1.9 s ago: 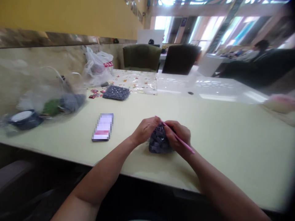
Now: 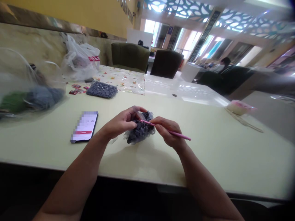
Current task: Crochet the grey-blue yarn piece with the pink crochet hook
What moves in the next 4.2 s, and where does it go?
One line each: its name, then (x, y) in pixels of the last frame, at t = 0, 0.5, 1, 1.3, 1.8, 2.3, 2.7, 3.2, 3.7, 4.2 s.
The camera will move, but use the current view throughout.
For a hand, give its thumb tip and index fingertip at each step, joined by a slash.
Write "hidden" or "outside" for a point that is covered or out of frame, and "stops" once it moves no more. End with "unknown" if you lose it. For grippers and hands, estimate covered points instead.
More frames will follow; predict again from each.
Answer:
grey-blue crochet piece: (140, 130) (139, 129) (141, 124) (142, 128) (142, 137) (142, 136) (145, 137) (144, 136) (141, 138) (143, 139)
pink crochet hook: (166, 130) (164, 131) (155, 134) (150, 133) (161, 138) (166, 133) (162, 130) (153, 134) (161, 136) (167, 133)
left hand: (138, 126)/(147, 113) (138, 126)/(144, 116) (141, 122)/(144, 111) (147, 124)/(141, 109) (141, 125)/(141, 107) (140, 125)/(145, 108) (148, 125)/(149, 110) (150, 124)/(148, 110) (138, 124)/(148, 112) (139, 125)/(148, 116)
right hand: (155, 125)/(149, 126) (153, 128)/(146, 129) (147, 127)/(145, 129) (147, 125)/(148, 130) (150, 131)/(147, 129) (156, 127)/(154, 133) (152, 125)/(151, 128) (149, 124)/(149, 127) (152, 131)/(150, 133) (156, 127)/(154, 133)

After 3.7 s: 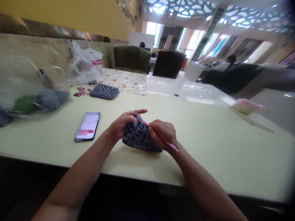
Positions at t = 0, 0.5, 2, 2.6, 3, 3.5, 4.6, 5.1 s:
grey-blue crochet piece: (140, 136) (142, 137) (143, 136) (144, 134) (146, 134) (141, 130) (143, 136) (140, 133)
pink crochet hook: (159, 134) (165, 131) (162, 127) (163, 128) (159, 130) (164, 127) (153, 133) (160, 134)
left hand: (137, 123)/(147, 111) (138, 124)/(147, 115) (144, 120)/(148, 111) (143, 121)/(149, 111) (147, 123)/(147, 112) (142, 124)/(147, 111) (146, 125)/(149, 115) (141, 123)/(142, 107)
right hand: (150, 129)/(148, 132) (154, 126)/(153, 131) (153, 122)/(148, 121) (152, 124)/(147, 122) (150, 124)/(145, 123) (153, 124)/(147, 125) (145, 128)/(144, 127) (150, 127)/(147, 129)

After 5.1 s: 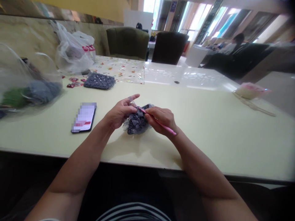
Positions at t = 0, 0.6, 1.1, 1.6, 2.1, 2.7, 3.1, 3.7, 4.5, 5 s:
grey-blue crochet piece: (137, 122) (145, 124) (144, 126) (143, 129) (140, 128) (138, 127) (143, 130) (147, 125) (135, 117) (135, 116)
pink crochet hook: (158, 122) (160, 116) (156, 119) (157, 122) (154, 122) (163, 117) (159, 119) (163, 113) (161, 112) (160, 114)
left hand: (138, 111)/(139, 95) (145, 113)/(149, 106) (146, 112)/(141, 92) (144, 115)/(143, 93) (141, 113)/(147, 97) (135, 112)/(144, 98) (144, 115)/(150, 104) (145, 106)/(151, 111) (137, 110)/(142, 96) (136, 109)/(142, 102)
right hand: (147, 115)/(144, 117) (149, 110)/(148, 111) (144, 112)/(143, 113) (143, 115)/(142, 114) (145, 116)/(144, 114) (152, 112)/(150, 117) (148, 112)/(147, 115) (153, 105)/(150, 107) (151, 107)/(146, 109) (149, 110)/(145, 112)

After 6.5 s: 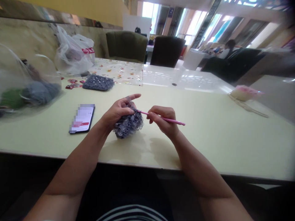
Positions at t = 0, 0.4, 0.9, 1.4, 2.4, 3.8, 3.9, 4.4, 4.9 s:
grey-blue crochet piece: (128, 123) (128, 123) (131, 124) (134, 124) (121, 123) (133, 123) stops
pink crochet hook: (161, 118) (162, 115) (159, 114) (156, 119) (154, 124) (153, 112) (154, 113) (154, 114) (152, 116)
left hand: (135, 112)/(140, 95) (135, 114)/(141, 105) (137, 115)/(144, 103) (143, 112)/(144, 98) (131, 110)/(141, 102) (139, 106)/(146, 109) (141, 108)/(146, 110) (132, 106)/(130, 99) (147, 109)/(142, 101)
right hand: (150, 113)/(148, 121) (150, 113)/(150, 120) (147, 111)/(148, 117) (145, 112)/(146, 115) (145, 117)/(147, 123) (145, 108)/(145, 111) (146, 108)/(145, 110) stops

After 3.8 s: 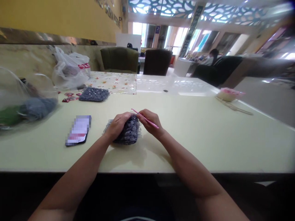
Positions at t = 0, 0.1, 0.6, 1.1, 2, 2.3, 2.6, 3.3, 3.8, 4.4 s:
grey-blue crochet piece: (127, 131) (127, 130) (128, 130) (128, 132) (121, 131) (121, 133) (120, 130) (124, 135) stops
pink crochet hook: (146, 119) (146, 119) (146, 120) (145, 122) (146, 122) (147, 123) (146, 123) (142, 128) (148, 121) (143, 126)
left hand: (132, 114)/(139, 116) (134, 116)/(139, 117) (126, 115)/(124, 108) (139, 117)/(136, 109) (130, 117)/(133, 112) (130, 125)/(133, 113) (131, 123)/(133, 112) (130, 123)/(133, 111) (130, 123)/(134, 113) (135, 121)/(133, 110)
right hand: (138, 116)/(138, 118) (139, 115)/(138, 117) (140, 114)/(137, 116) (140, 115)/(138, 116) (137, 119)/(133, 121) (137, 121)/(132, 124) (137, 122)/(133, 124) (133, 126)/(133, 123) (137, 119)/(137, 125) (134, 121)/(136, 124)

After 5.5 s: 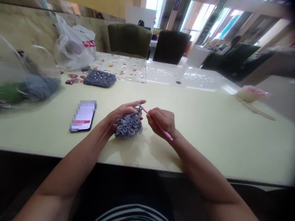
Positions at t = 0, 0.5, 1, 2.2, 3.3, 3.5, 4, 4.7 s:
grey-blue crochet piece: (128, 124) (129, 123) (128, 122) (133, 127) (134, 126) (134, 128) (131, 122) (138, 124)
pink crochet hook: (157, 123) (156, 124) (164, 119) (163, 117) (148, 123) (153, 122) (163, 115) (164, 110)
left hand: (138, 112)/(145, 102) (138, 111)/(146, 103) (136, 111)/(144, 104) (139, 116)/(144, 107) (144, 113)/(143, 104) (142, 115)/(147, 107) (138, 113)/(142, 106) (142, 114)/(146, 109)
right hand: (149, 115)/(149, 120) (148, 115)/(148, 118) (153, 113)/(152, 119) (151, 114)/(146, 116) (143, 113)/(144, 116) (142, 118)/(144, 115) (152, 112)/(150, 117) (154, 109)/(148, 109)

